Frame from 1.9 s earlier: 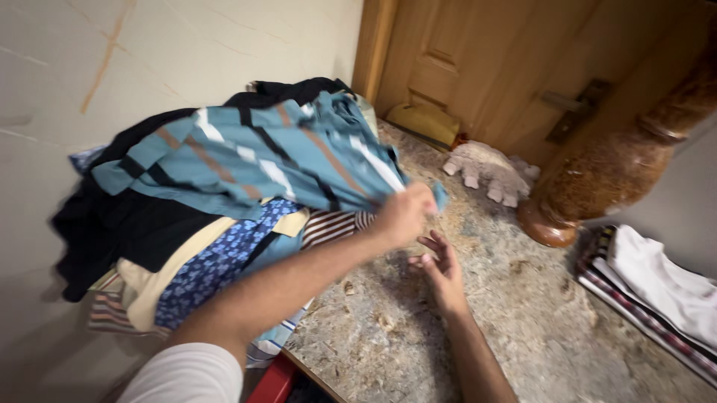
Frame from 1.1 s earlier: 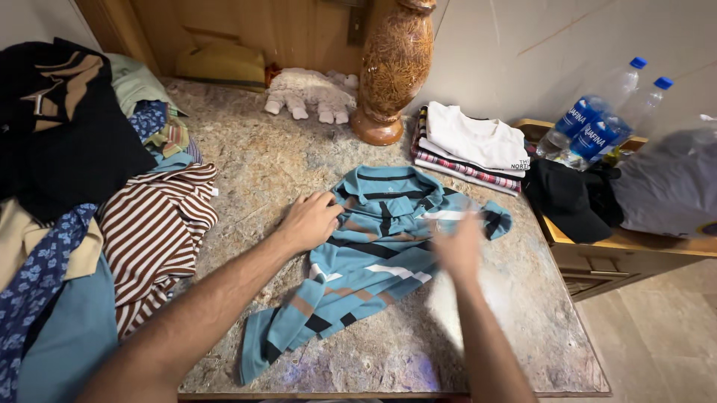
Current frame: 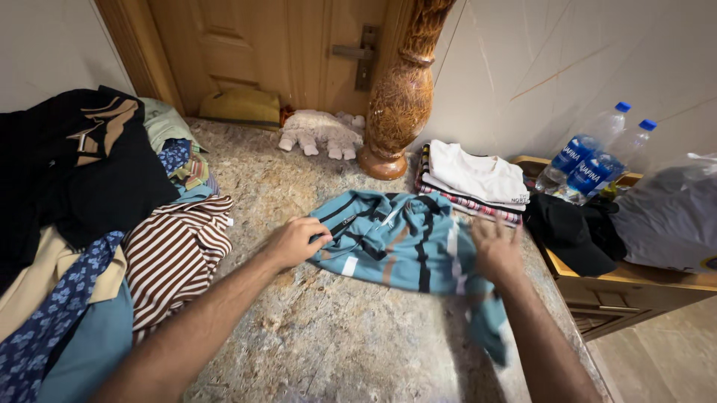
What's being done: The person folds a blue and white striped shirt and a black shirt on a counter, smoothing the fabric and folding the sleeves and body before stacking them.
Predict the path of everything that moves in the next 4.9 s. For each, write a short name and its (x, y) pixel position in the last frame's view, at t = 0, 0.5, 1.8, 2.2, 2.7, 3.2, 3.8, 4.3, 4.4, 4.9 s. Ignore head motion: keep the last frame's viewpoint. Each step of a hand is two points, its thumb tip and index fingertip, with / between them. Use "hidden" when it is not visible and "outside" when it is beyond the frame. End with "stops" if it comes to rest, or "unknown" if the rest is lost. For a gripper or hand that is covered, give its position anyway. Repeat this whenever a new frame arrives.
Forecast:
teal striped polo shirt: (409, 246) (407, 264) (407, 272) (415, 274) (415, 275) (415, 271) (419, 272) stops
left hand: (328, 242)/(325, 241) (322, 269)/(304, 269) (318, 270)/(313, 271) (328, 271)/(328, 270) (327, 298)/(336, 282) (350, 229)/(364, 232) (367, 237)/(371, 235) (352, 253)/(359, 245) (350, 256)/(354, 246) (350, 251)/(342, 242)
right hand: (464, 278)/(462, 235) (454, 288)/(449, 269) (372, 286)/(375, 266) (394, 295)/(391, 271) (346, 286)/(345, 269) (355, 288)/(362, 276) (371, 281)/(375, 271) (371, 284)/(372, 276) (370, 283)/(374, 275) (351, 268)/(354, 262)

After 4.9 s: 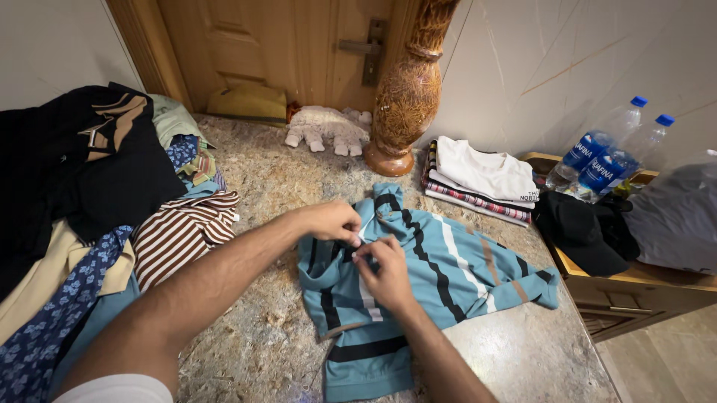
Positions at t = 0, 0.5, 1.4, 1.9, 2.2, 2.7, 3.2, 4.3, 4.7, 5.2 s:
left hand: (355, 246)/(348, 237) (351, 259)/(352, 255) (344, 260)/(346, 254) (339, 249)/(343, 247) (346, 255)/(347, 256) (342, 256)/(346, 247) (350, 247)/(345, 242) (343, 258)/(340, 259) (342, 260)/(341, 258) (331, 265)/(338, 260)
right hand: (356, 262)/(359, 257) (357, 265)/(360, 259) (361, 266)/(364, 260) (344, 274)/(348, 264) (338, 270)/(345, 263) (345, 264)/(349, 257) (346, 266)/(346, 259) (341, 266)/(346, 264) (342, 268)/(348, 268) (340, 270)/(344, 256)

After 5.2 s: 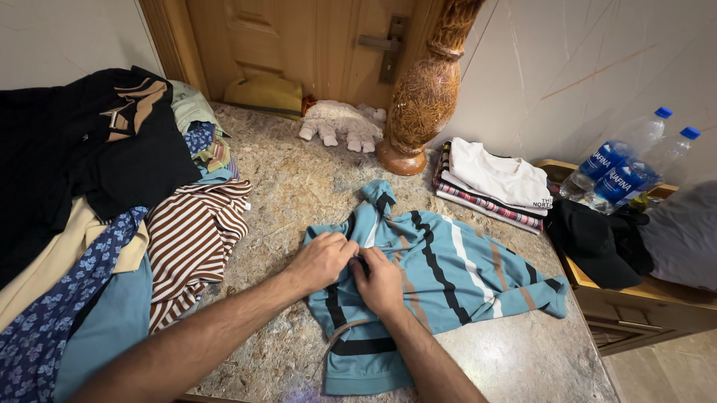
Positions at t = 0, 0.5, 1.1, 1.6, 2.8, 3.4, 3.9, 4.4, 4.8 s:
teal striped polo shirt: (423, 274) (427, 272) (423, 275) (393, 271) (392, 202) (377, 164) (429, 134) (361, 286) (358, 293)
left hand: (343, 257)/(350, 253) (348, 245)/(348, 241) (331, 290)/(324, 270) (310, 247)/(296, 228) (312, 112)/(303, 91) (291, 56)/(305, 54) (229, 73)/(258, 57) (264, 294)/(269, 266) (302, 289)/(294, 245)
right hand: (352, 263)/(356, 249) (364, 254)/(365, 247) (321, 250)/(314, 225) (366, 179)/(361, 178) (518, 139)/(530, 126) (538, 106)/(507, 107) (637, 161)/(631, 147) (506, 332)/(500, 300) (413, 306)/(438, 271)

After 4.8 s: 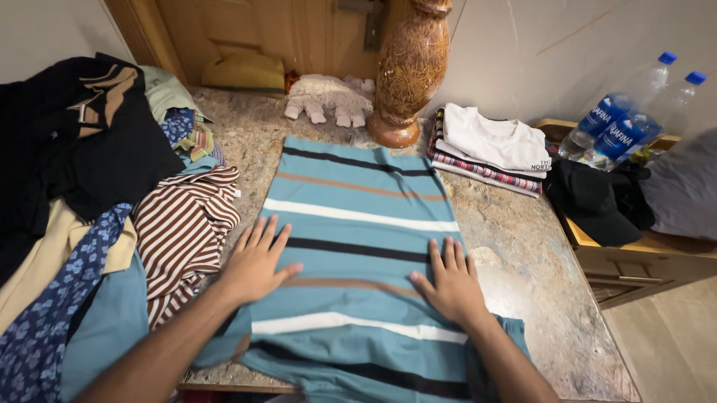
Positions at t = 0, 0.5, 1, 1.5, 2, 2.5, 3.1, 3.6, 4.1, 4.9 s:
teal striped polo shirt: (356, 266) (360, 280) (354, 282) (358, 272) (359, 269) (364, 257) (373, 228) (368, 251) (371, 264) (371, 264)
left hand: (300, 266)/(288, 223) (326, 217)/(311, 178) (298, 183)/(292, 163) (288, 169)/(287, 163) (291, 166)/(282, 157) (296, 135)/(295, 124) (286, 116)/(291, 108) (259, 231)/(266, 225) (268, 218)/(269, 214) (294, 165)/(285, 168)
right hand: (413, 275)/(436, 238) (414, 216)/(434, 190) (446, 195)/(451, 180) (450, 192)/(453, 193) (447, 192)/(457, 187) (470, 158)/(472, 157) (504, 148)/(500, 147) (492, 263)/(486, 252) (483, 240)/(483, 244) (466, 196)/(472, 200)

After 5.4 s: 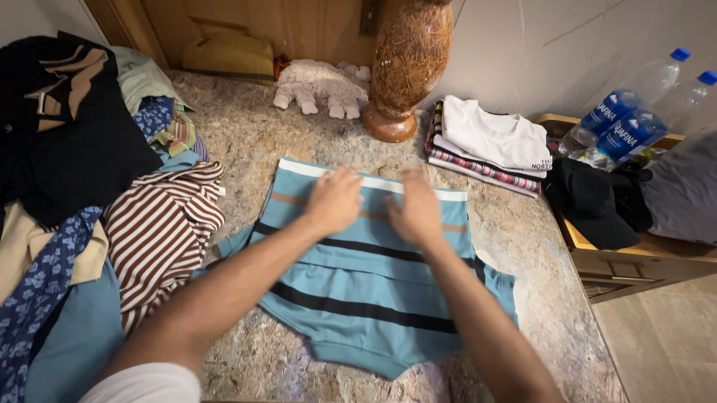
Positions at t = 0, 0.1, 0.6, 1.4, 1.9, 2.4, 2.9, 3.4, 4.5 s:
teal striped polo shirt: (365, 263) (366, 262) (368, 262) (365, 235) (378, 235) (407, 249) (401, 246) (416, 248) (398, 241)
left hand: (359, 199)/(357, 181) (369, 209)/(365, 183) (345, 207)/(333, 173) (331, 230)/(327, 193) (259, 224)/(256, 210) (289, 212)/(281, 213) (293, 179)/(281, 171) (281, 212)/(274, 208) (240, 212)/(225, 207)
right hand: (389, 199)/(404, 173) (374, 207)/(389, 179) (421, 210)/(446, 184) (399, 224)/(423, 192) (400, 277)/(411, 233) (375, 272)/(389, 236) (259, 331)/(254, 281) (313, 242)/(324, 203) (289, 181)/(292, 177)

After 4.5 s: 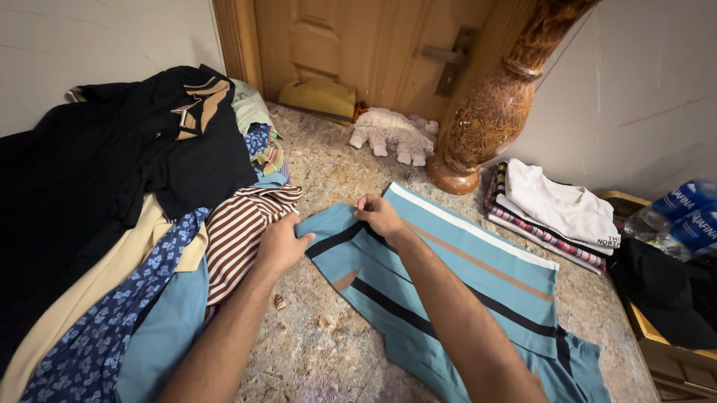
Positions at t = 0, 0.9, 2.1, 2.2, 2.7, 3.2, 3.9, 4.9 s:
teal striped polo shirt: (459, 291) (456, 299) (456, 299) (456, 299) (438, 297) (444, 296) (447, 291) (437, 287)
left hand: (313, 235)/(301, 228) (354, 264)/(339, 229) (456, 291)/(464, 259) (479, 319)/(490, 288) (505, 396)/(522, 345) outside/(529, 365) (510, 299)/(495, 279) (531, 339)/(544, 323)
right hand: (355, 215)/(359, 212) (362, 245)/(379, 215) (554, 297)/(571, 280) (622, 336)/(632, 332) (583, 356)/(599, 359) (591, 387)/(594, 374) (516, 347)/(542, 318) (501, 368)/(542, 343)

